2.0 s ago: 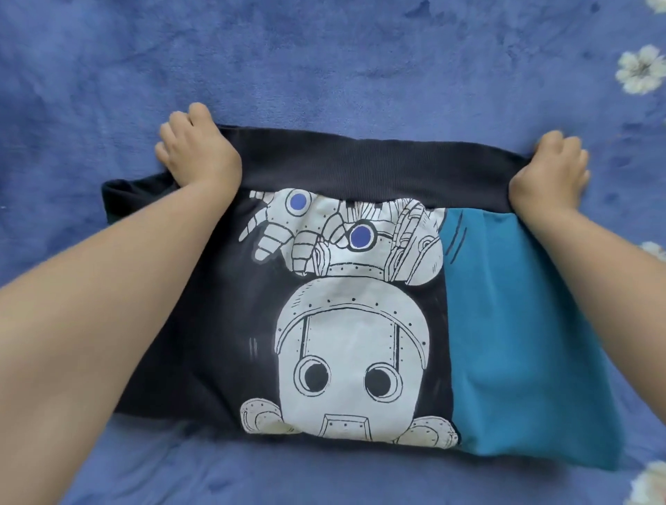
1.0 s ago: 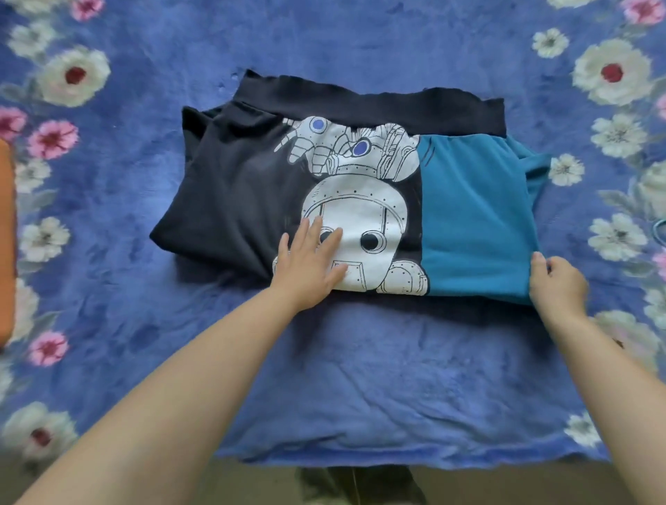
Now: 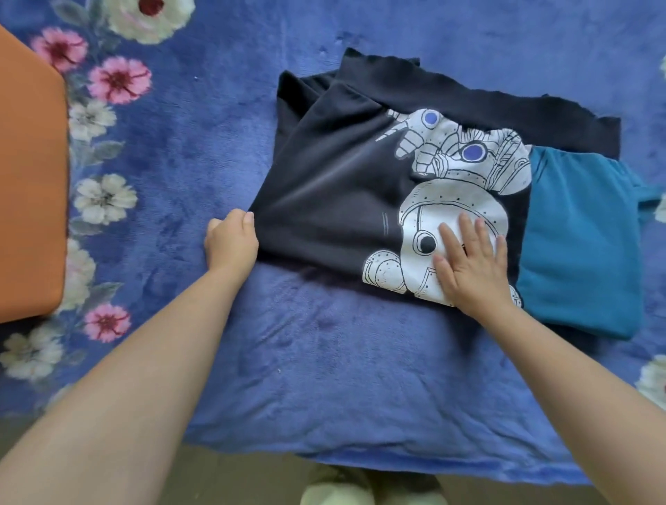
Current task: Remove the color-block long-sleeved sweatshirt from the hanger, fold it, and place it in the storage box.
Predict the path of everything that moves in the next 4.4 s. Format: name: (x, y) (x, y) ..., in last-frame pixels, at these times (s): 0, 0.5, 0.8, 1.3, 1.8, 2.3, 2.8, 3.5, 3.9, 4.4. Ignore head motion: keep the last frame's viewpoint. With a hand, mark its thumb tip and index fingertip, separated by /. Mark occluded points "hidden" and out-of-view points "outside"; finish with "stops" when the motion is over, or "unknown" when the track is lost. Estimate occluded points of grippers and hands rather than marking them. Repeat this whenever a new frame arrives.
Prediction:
black and teal color-block sweatshirt: (442, 198) (444, 196) (447, 194) (509, 161) (557, 201) (425, 165) (367, 148) (370, 159) (365, 166) (372, 163)
left hand: (241, 212)/(242, 233) (366, 201)/(365, 180) (523, 199)/(533, 187) (602, 183)/(631, 164) (586, 145)/(597, 134) (401, 80)/(400, 65) (262, 73)/(269, 67) (292, 134)/(280, 152) (305, 136)/(281, 139) (302, 190)/(297, 166)
right hand: (436, 257)/(440, 221) (594, 255)/(645, 238) (588, 299)/(582, 301) (586, 322)/(580, 299) (648, 304)/(655, 291) (424, 252)/(405, 243) (303, 230)/(290, 217) (405, 209)/(460, 203) (393, 206)/(435, 209) (436, 112)/(425, 121)

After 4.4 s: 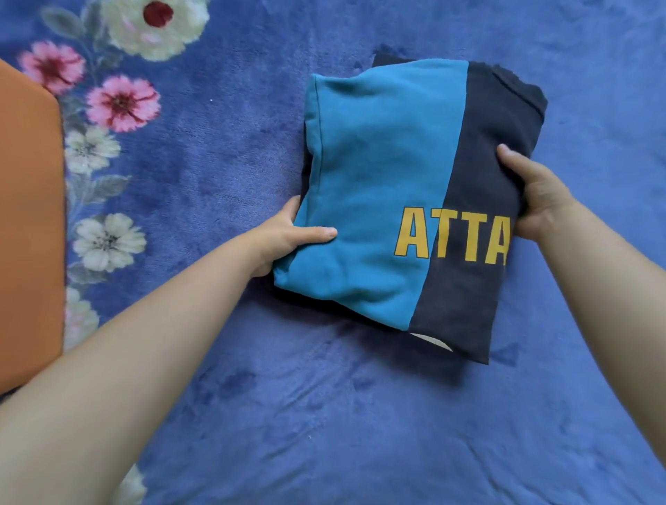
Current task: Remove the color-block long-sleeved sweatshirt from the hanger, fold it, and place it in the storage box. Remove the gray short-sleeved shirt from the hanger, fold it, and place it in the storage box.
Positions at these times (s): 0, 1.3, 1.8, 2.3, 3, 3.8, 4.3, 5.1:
black and teal color-block sweatshirt: (414, 203) hidden outside outside outside outside outside hidden

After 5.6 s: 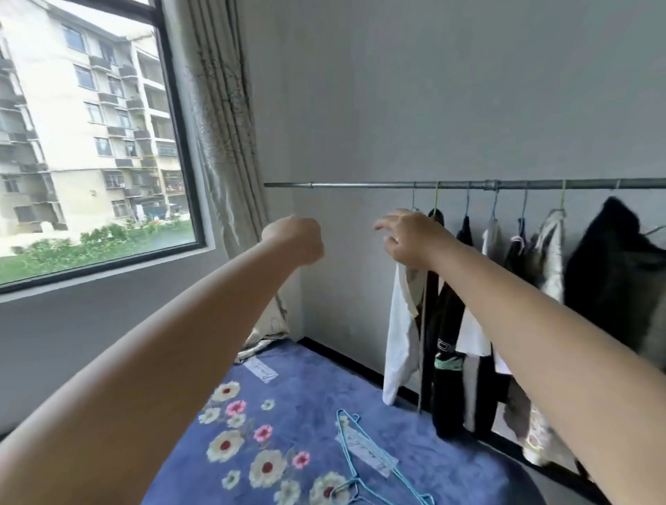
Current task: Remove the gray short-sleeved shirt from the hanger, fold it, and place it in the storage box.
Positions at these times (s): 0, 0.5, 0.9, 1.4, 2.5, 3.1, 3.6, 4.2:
gray short-sleeved shirt: hidden outside outside outside (649, 340) (487, 429) (342, 406) (231, 388)
pink clothes hanger: hidden outside outside outside outside (596, 267) (409, 265) (319, 239)
left hand: (304, 237)/(305, 241) (531, 223)/(526, 229) outside outside (655, 240)/(656, 252) (508, 299)/(510, 321) (353, 282)/(341, 295) (250, 241)/(245, 259)
right hand: (386, 232)/(371, 220) (658, 210)/(631, 209) outside outside outside (514, 258)/(516, 287) (374, 278)/(372, 288) (271, 247)/(269, 251)

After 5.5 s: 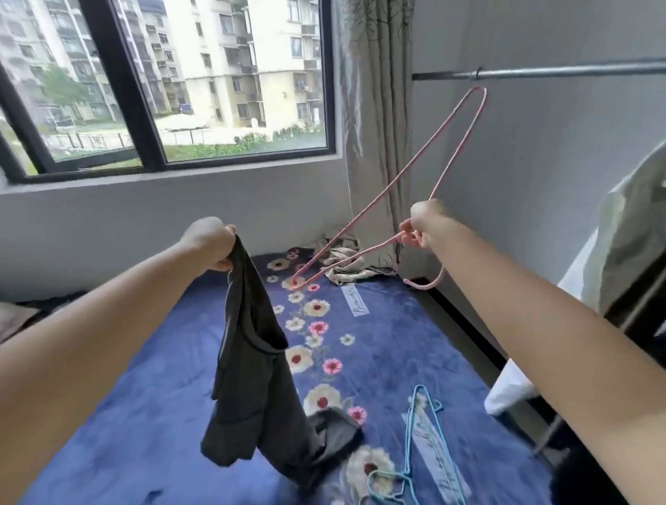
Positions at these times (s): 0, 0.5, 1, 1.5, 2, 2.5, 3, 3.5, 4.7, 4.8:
gray short-sleeved shirt: (265, 390) (331, 397) (307, 396) (223, 395) (17, 474) outside outside hidden (134, 484) (154, 489)
pink clothes hanger: (408, 213) (464, 428) (428, 465) (428, 465) (428, 465) (428, 465) (428, 465) (428, 465) hidden hidden
left hand: (228, 223)/(230, 244) (305, 305)/(305, 327) (283, 297)/(279, 315) (135, 290)/(103, 281) outside outside outside outside (56, 425)/(70, 418) (79, 432)/(90, 426)
right hand: (419, 220)/(406, 224) (441, 388)/(442, 401) (346, 413)/(323, 395) (298, 277)/(308, 268) (262, 206)/(263, 205) (218, 320)/(270, 322) outside outside (235, 361)/(233, 366) (246, 373)/(243, 377)

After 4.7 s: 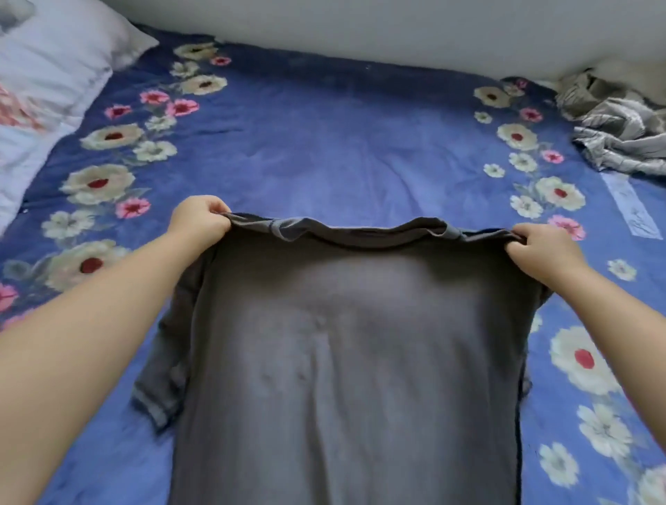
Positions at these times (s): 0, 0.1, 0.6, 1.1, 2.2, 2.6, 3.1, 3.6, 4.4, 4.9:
gray short-sleeved shirt: (349, 385) (347, 379) (349, 362) (352, 378) (348, 382) (387, 396) (377, 398) (380, 403) (381, 400) (343, 414)
left hand: (215, 226)/(234, 223) (235, 243)/(247, 239) (241, 240)/(237, 239) (288, 260)/(289, 247) (415, 313)/(400, 284) (418, 319)/(398, 288) (408, 315)/(400, 284) (406, 315)/(399, 285) (398, 318)/(378, 289) (373, 342)/(352, 308)
right hand: (512, 242)/(515, 253) (488, 261)/(483, 265) (464, 254)/(477, 263) (458, 283)/(463, 262) (505, 293)/(511, 316) (535, 339)/(542, 351) (546, 347)/(551, 344) (586, 330)/(585, 346) (568, 302)/(561, 285) (439, 375)/(449, 343)

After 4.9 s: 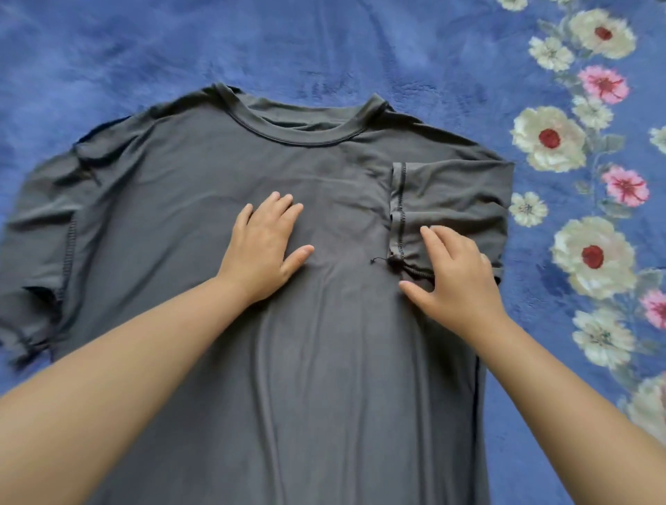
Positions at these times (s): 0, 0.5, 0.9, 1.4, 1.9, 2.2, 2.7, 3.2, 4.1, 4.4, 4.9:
gray short-sleeved shirt: (286, 333) (284, 322) (283, 304) (286, 297) (290, 296) (288, 308) (285, 320) (277, 308) (281, 298) (281, 298) (288, 307)
left hand: (314, 245)/(293, 204) (305, 218)/(287, 186) (300, 217)/(285, 191) (300, 216)/(287, 188) (301, 216)/(286, 187) (301, 215)/(286, 188) (306, 215)/(290, 186) (304, 215)/(291, 193) (302, 215)/(289, 192) (272, 202)/(275, 186) (45, 241)/(22, 249)
right hand: (406, 284)/(422, 244) (414, 229)/(416, 240) (405, 171)/(400, 174) (397, 146)/(406, 150) (397, 191)/(410, 162) (377, 261)/(390, 232) (356, 285)/(369, 249) (390, 146)/(380, 144) (433, 194)/(469, 170) (335, 220)/(342, 192) (152, 254)/(173, 213)

